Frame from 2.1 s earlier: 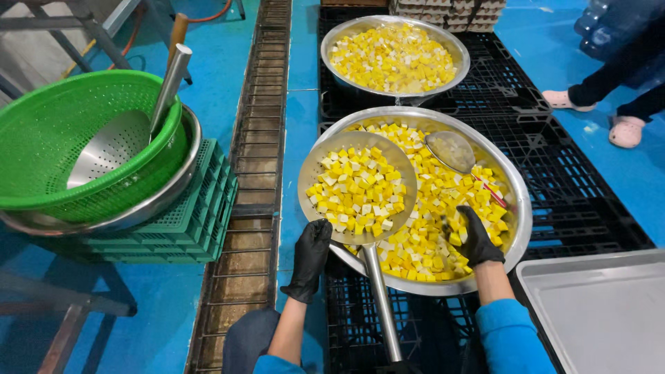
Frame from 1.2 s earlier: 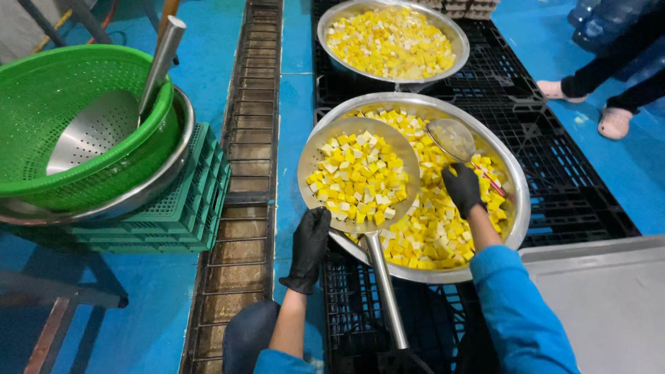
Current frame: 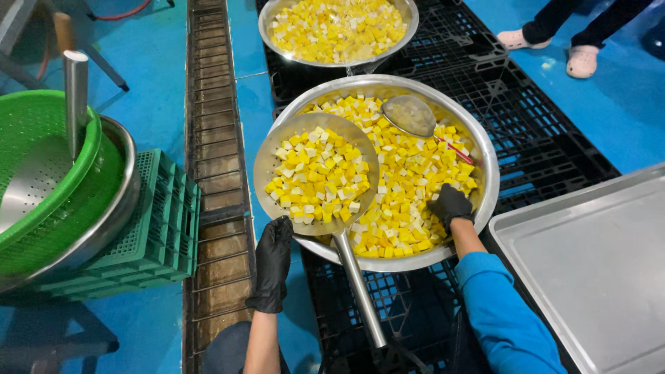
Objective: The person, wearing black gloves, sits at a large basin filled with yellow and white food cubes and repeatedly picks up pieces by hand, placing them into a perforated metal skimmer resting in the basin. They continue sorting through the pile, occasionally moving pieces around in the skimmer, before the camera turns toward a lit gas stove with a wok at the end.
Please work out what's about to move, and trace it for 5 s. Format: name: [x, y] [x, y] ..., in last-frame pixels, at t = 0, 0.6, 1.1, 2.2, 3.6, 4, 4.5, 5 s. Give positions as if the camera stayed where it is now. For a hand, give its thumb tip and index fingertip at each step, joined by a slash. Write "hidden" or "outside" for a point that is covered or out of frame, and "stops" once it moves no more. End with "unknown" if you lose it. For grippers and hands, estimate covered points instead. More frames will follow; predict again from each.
handful of yellow and white food cubes: hidden hidden hidden [428, 217] [289, 155] hidden hidden hidden
left hand: [288, 226]/[287, 221] [288, 227]/[287, 223] [290, 227]/[289, 224] [295, 223]/[294, 219] [266, 226]/[270, 223] [265, 225]/[269, 220] [284, 226]/[282, 222] [283, 228]/[281, 224]
right hand: [425, 201]/[441, 190] [425, 206]/[438, 195] [423, 209]/[439, 199] [414, 213]/[433, 204] [274, 154]/[274, 139] [379, 176]/[390, 171] [347, 244]/[362, 198] [348, 249]/[351, 211]

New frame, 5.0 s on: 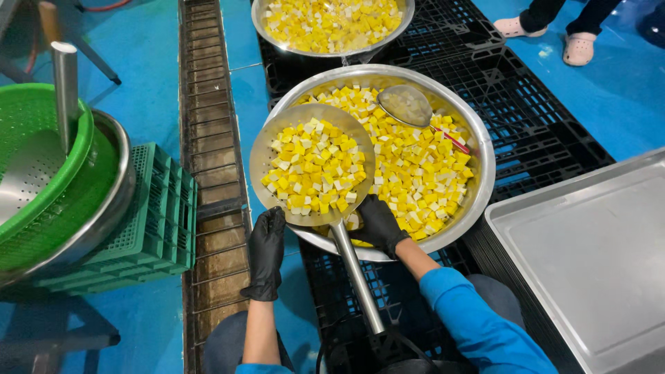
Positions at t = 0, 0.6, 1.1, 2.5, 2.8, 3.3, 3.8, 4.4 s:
handful of yellow and white food cubes: [354, 221] [351, 224] [352, 224] [345, 149] hidden hidden hidden hidden
right hand: [345, 235]/[348, 198] [344, 238]/[343, 202] [350, 236]/[347, 208] [336, 138]/[333, 127] [374, 171]/[384, 152] [355, 230]/[369, 193] [364, 238]/[373, 204] [367, 240]/[371, 213]

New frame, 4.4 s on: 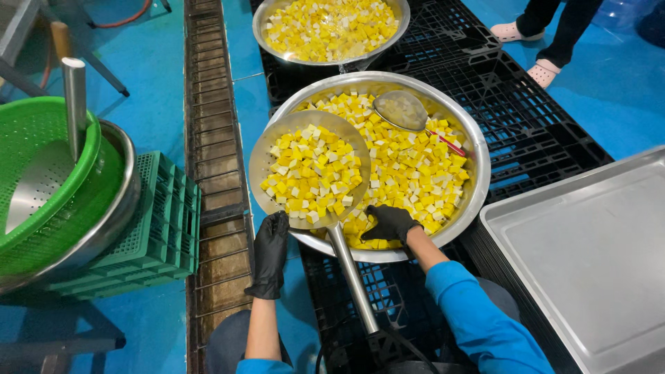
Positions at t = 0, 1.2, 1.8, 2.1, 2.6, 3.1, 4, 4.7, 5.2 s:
handful of yellow and white food cubes: [370, 222] [359, 167] hidden hidden hidden hidden hidden hidden hidden
handful of yellow and white food cubes: hidden hidden hidden hidden [367, 232] [368, 235] [383, 233] [256, 176] hidden
left hand: [284, 219]/[286, 218] [269, 221]/[270, 217] [261, 225]/[262, 221] [271, 219]/[272, 216] [283, 217]/[283, 215] [280, 217]/[279, 214] [267, 218]/[268, 216] [255, 220]/[261, 217] [245, 222]/[249, 218]
right hand: [363, 240]/[367, 214] [357, 153]/[354, 150] [347, 131]/[348, 127] [356, 246]/[362, 217] [362, 248]/[367, 228] [370, 244]/[368, 236] [382, 244]/[376, 233] [257, 182]/[248, 173] [340, 149]/[344, 138]

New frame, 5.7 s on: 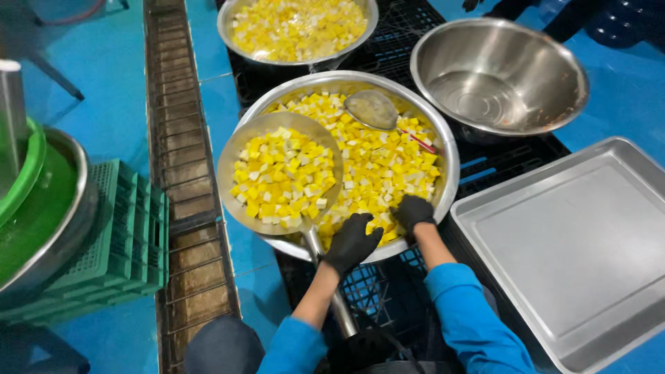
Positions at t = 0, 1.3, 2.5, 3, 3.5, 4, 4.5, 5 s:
handful of yellow and white food cubes: [387, 225] [385, 228] [383, 226] [383, 223] [394, 207] [371, 180] [285, 158] hidden
left hand: [380, 230]/[371, 217] [405, 237]/[387, 223] [405, 235]/[383, 222] [409, 229]/[385, 219] [413, 199]/[387, 197] [384, 155]/[364, 161] [261, 144]/[262, 146] [252, 174]/[246, 161]
right hand: [385, 205]/[399, 202] [379, 208]/[400, 209] [375, 212]/[390, 212] [375, 207]/[384, 210] [403, 183]/[388, 184] [380, 152]/[364, 157] [289, 123]/[289, 114] [349, 192]/[358, 185]

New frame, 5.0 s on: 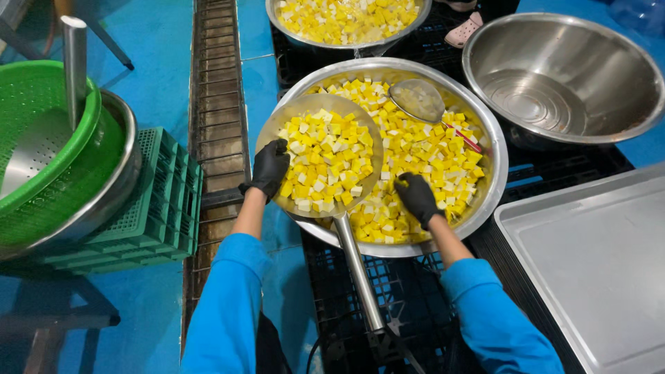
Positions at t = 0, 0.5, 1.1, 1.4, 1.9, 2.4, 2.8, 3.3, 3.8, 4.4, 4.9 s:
left hand: [291, 148]/[286, 134] [396, 235]/[388, 231] [413, 223]/[391, 214] [415, 223]/[395, 215] [416, 224]/[398, 208] [420, 221]/[401, 214] [415, 222]/[397, 218] [414, 221]/[395, 220] [414, 220]/[396, 217] [412, 216]/[390, 213] [419, 216]/[393, 210]
right hand: [387, 178]/[396, 172] [385, 194]/[406, 160] [394, 186]/[416, 156] [390, 192]/[405, 174] [391, 199]/[398, 177] [402, 204]/[403, 191] [407, 206]/[408, 199] [402, 201]/[406, 202] [395, 202]/[397, 194] [394, 212]/[386, 207] [393, 203]/[386, 203]

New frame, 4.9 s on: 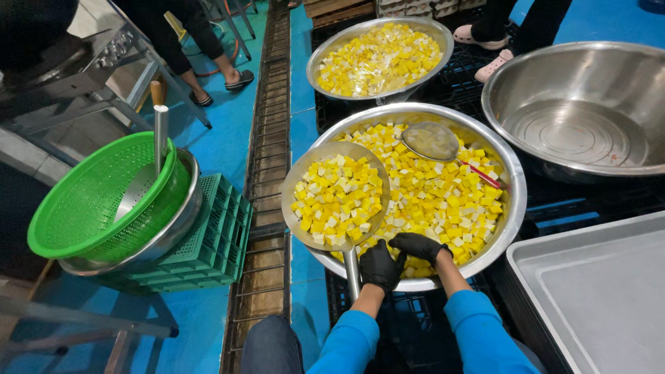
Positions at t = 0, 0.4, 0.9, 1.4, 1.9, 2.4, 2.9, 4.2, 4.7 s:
handful of yellow and white food cubes: [396, 255] [400, 254] [401, 255] [404, 253] [424, 208] [403, 200] [339, 169] hidden hidden
left hand: [407, 252]/[385, 246] [412, 255]/[391, 246] [413, 254]/[396, 246] [416, 251]/[400, 243] [432, 207]/[420, 191] [298, 235]/[292, 222] [259, 259]/[266, 256] [273, 264]/[280, 263] [279, 261]/[283, 257]
right hand: [383, 240]/[383, 239] [383, 241]/[386, 244] [388, 246]/[391, 249] [390, 241]/[391, 244] [430, 194]/[420, 205] [413, 184]/[396, 184] [322, 159]/[330, 145] [363, 274]/[384, 250] [364, 272]/[387, 261]

